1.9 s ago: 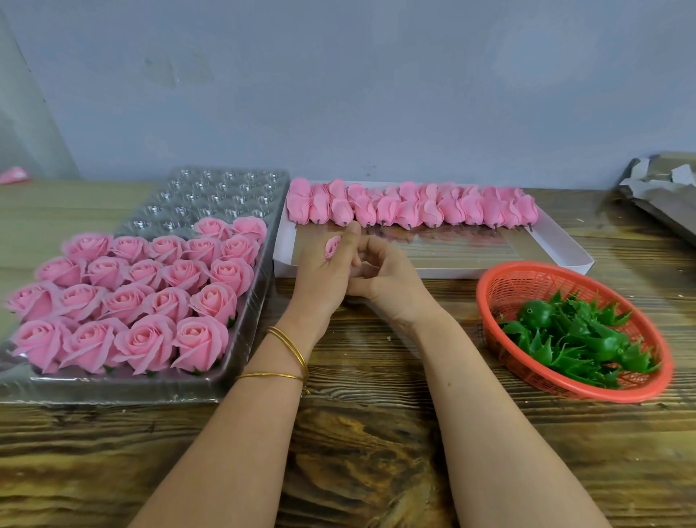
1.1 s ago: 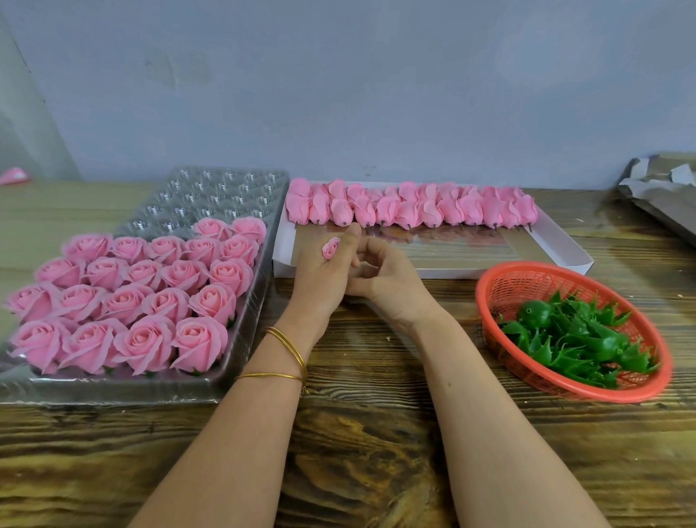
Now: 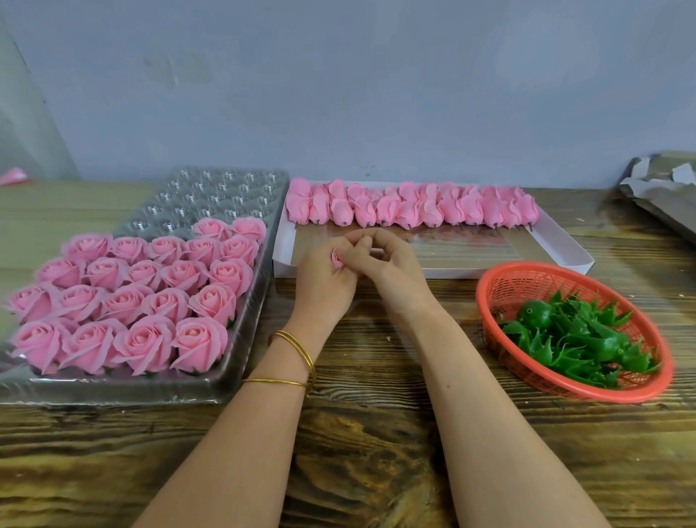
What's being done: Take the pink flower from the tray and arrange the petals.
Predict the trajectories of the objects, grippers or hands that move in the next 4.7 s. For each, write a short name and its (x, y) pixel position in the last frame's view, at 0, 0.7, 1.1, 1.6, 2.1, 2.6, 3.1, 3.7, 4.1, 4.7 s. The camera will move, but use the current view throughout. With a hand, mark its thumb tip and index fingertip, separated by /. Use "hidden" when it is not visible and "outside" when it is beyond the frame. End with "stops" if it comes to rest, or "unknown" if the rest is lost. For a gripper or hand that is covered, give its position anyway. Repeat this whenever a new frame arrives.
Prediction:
left hand: (365, 239)/(377, 243) (366, 241)/(379, 250) (345, 223)/(346, 250) (360, 224)/(368, 239) (354, 223)/(360, 255) (362, 225)/(359, 252) (361, 220)/(372, 245) (360, 221)/(362, 259) (363, 224)/(364, 251) (353, 218)/(360, 260)
right hand: (339, 255)/(342, 246) (335, 259)/(341, 247) (351, 255)/(344, 247) (335, 281)/(337, 256) (335, 291)/(325, 260) (337, 281)/(333, 257) (331, 283)/(333, 256) (336, 288)/(330, 262) (336, 287)/(331, 255) (331, 290)/(333, 259)

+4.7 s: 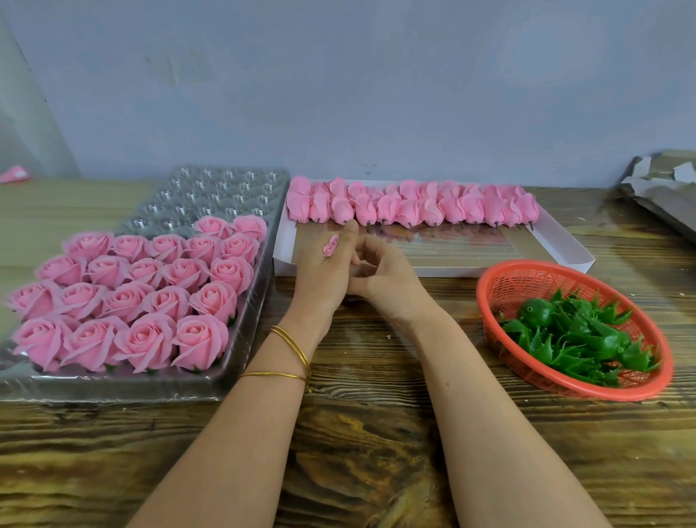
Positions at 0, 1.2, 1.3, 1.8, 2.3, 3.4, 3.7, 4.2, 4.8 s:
pink artificial rose: (331, 246) (334, 246) (335, 246) (335, 248) (338, 258) (326, 244) stops
left hand: (354, 216)/(361, 258) (368, 230)/(370, 245) (368, 232)/(368, 244) (358, 225)/(358, 256) (366, 236)/(380, 245) (349, 220)/(355, 244) (351, 217)/(352, 245) (368, 232)/(366, 249) (365, 229)/(366, 243)
right hand: (332, 288)/(334, 257) (338, 285)/(330, 251) (340, 286)/(328, 249) (355, 257)/(349, 243) (337, 253)/(342, 245) (339, 286)/(334, 260) (329, 282)/(340, 256) (340, 277)/(332, 262) (335, 275)/(332, 260)

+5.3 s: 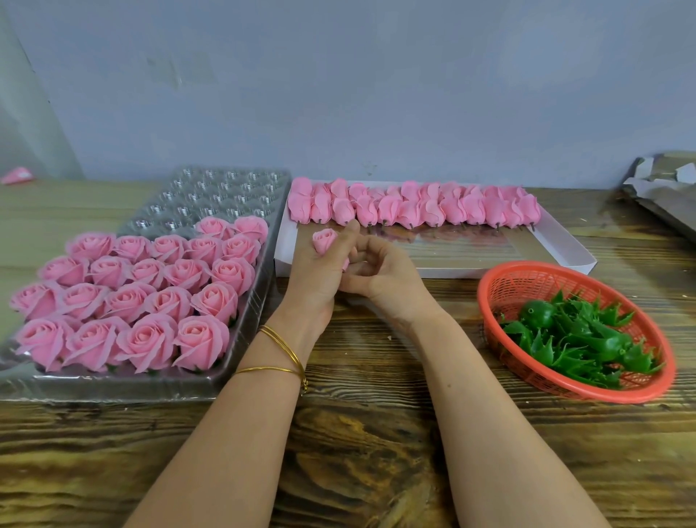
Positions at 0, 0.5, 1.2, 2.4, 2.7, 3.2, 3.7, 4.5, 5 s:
pink artificial rose: (326, 243) (328, 242) (340, 252) (338, 257) (325, 245) stops
left hand: (357, 221)/(356, 236) (365, 230)/(364, 240) (370, 241)/(372, 243) (362, 239)/(368, 248) (354, 225)/(351, 244) (366, 230)/(370, 245) (360, 222)/(355, 253) stops
right hand: (330, 283)/(338, 258) (335, 275)/(329, 253) (345, 242)/(343, 245) (341, 248)/(341, 249) (350, 266)/(345, 251) (334, 281)/(336, 261) (333, 284)/(327, 260) (335, 277)/(330, 266) (333, 282)/(332, 261)

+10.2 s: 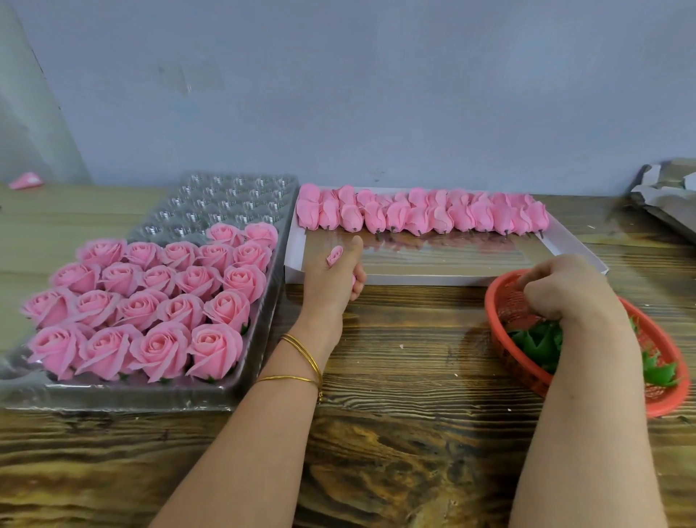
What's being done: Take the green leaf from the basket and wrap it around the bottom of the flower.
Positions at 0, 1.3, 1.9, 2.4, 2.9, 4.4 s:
pink artificial rose: (335, 256) (335, 256) (326, 253) (340, 262) (347, 263) (345, 258)
green plastic leaf calyx: hidden (398, 245) (379, 265) (366, 283) (360, 281) (361, 276)
left hand: (360, 235)/(368, 269) (356, 233)/(361, 266) (338, 223)/(353, 259) (336, 223)/(356, 251) (348, 220)/(372, 260) (360, 229)/(371, 265)
right hand: (549, 291)/(521, 282) (401, 233)/(390, 231) (376, 280)/(373, 260) (363, 298)/(368, 271) (356, 299)/(359, 266) (354, 292)/(365, 268)

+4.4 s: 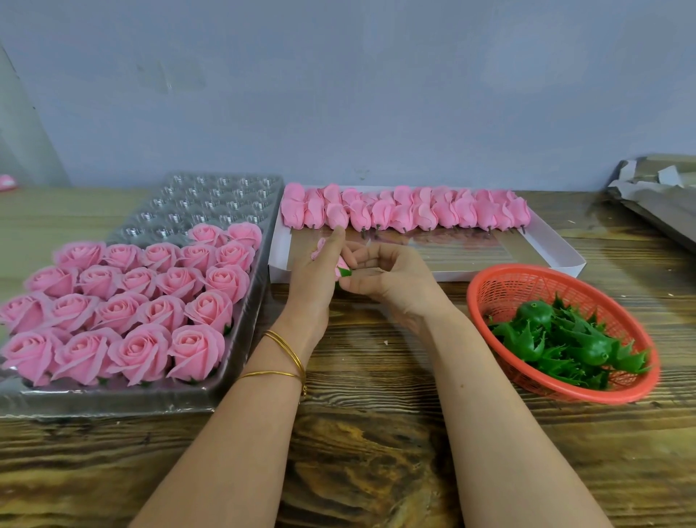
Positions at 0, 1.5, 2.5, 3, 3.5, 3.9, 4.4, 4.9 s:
pink artificial rose: (328, 256) (333, 255) (343, 247) (338, 252) (339, 254) (346, 260) (339, 263) (347, 255)
left hand: (343, 227)/(353, 262) (349, 227)/(358, 266) (378, 238)/(372, 230) (391, 261)/(384, 248) (375, 244)/(380, 248) (373, 246)/(368, 258) (354, 247)/(358, 272) (359, 256)/(363, 270)
right hand: (338, 290)/(349, 266) (344, 285)/(332, 267) (346, 274)/(337, 257) (347, 290)/(330, 260) (364, 278)/(351, 249) (354, 235)/(344, 234) (336, 238)/(341, 273) (325, 260)/(335, 277)

